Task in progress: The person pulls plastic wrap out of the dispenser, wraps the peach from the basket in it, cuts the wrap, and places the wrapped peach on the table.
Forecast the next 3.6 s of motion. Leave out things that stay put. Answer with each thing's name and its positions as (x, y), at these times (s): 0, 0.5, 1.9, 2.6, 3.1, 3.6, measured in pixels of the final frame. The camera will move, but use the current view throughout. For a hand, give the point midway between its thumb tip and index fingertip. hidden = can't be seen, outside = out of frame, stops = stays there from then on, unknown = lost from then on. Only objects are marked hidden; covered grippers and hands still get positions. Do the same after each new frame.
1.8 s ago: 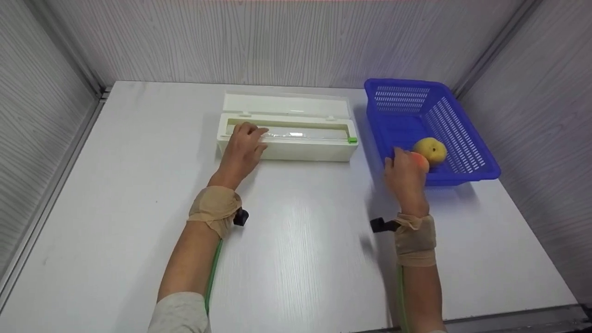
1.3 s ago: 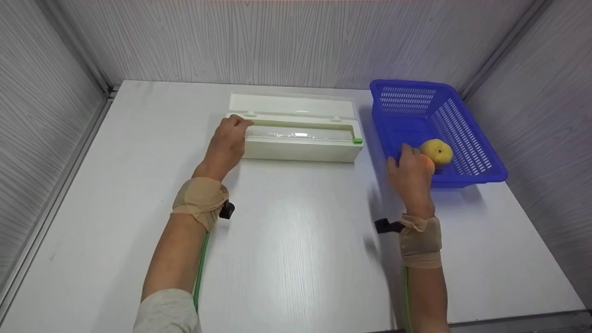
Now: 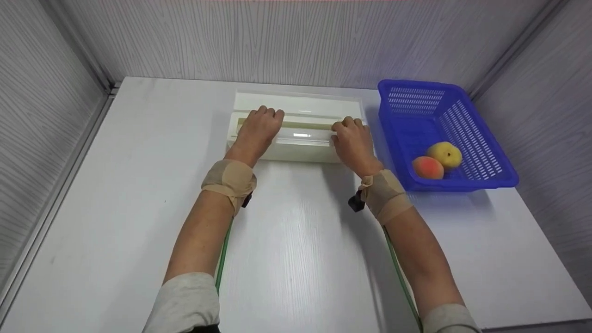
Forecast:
clear plastic wrap: (301, 134) (300, 133) (298, 129) (295, 124) (296, 117) (295, 111)
left hand: (270, 115) (263, 120) (241, 115) (231, 100) (226, 89) (222, 76)
right hand: (330, 129) (335, 124) (335, 125) (342, 117) (346, 102) (351, 89)

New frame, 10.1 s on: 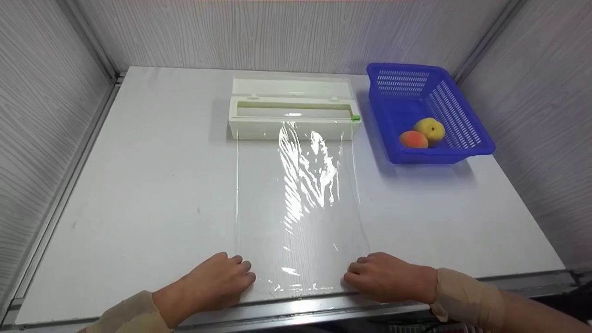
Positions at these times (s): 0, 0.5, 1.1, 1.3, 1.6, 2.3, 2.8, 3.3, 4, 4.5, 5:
left hand: (234, 278) (238, 279) (238, 293) stops
right hand: (351, 277) (352, 283) (363, 284) (369, 283) (370, 265) (392, 157) (405, 131) (404, 132) (401, 134) (404, 131) (406, 123)

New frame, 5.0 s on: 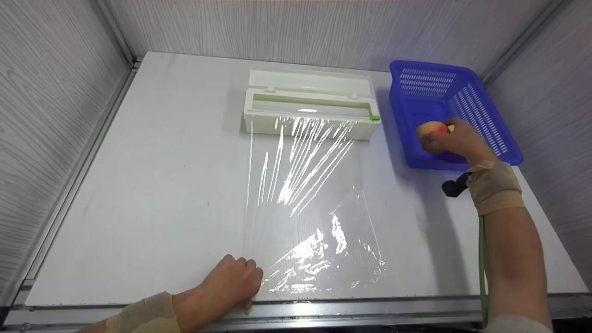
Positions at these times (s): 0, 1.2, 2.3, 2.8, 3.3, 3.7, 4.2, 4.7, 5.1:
yellow and red peach: (433, 136) (407, 139) (334, 224) (314, 238) (318, 243) (320, 241) (320, 239) (318, 236) (324, 237)
left hand: (243, 290) (242, 290) (243, 289) (243, 290) (244, 291) (247, 294) (282, 293) (285, 276) (285, 268)
right hand: (429, 126) (411, 127) (335, 206) (315, 225) (318, 227) (318, 222) (318, 219) (318, 216) (335, 223)

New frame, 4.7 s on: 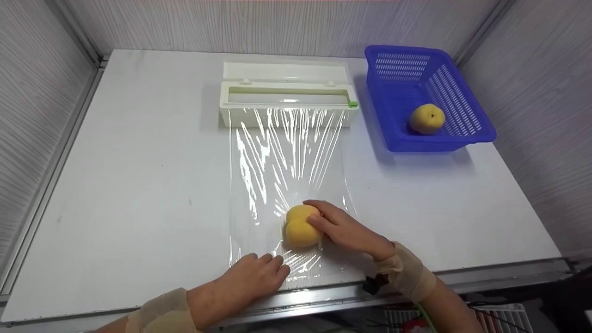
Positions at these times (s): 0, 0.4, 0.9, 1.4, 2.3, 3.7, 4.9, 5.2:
yellow and red peach: (303, 226) (309, 225) (308, 226) (308, 226) (308, 226) (310, 219) stops
clear plastic wrap: (290, 192) (289, 192) (292, 191) (293, 189) (294, 186) (290, 177) (292, 171) (291, 169)
left hand: (272, 267) (272, 260) (273, 255) (278, 250) (270, 241) (257, 232) (311, 204) (311, 204)
right hand: (302, 206) (319, 211) (326, 259) (325, 260) (320, 263) (331, 230) (323, 212) (323, 203)

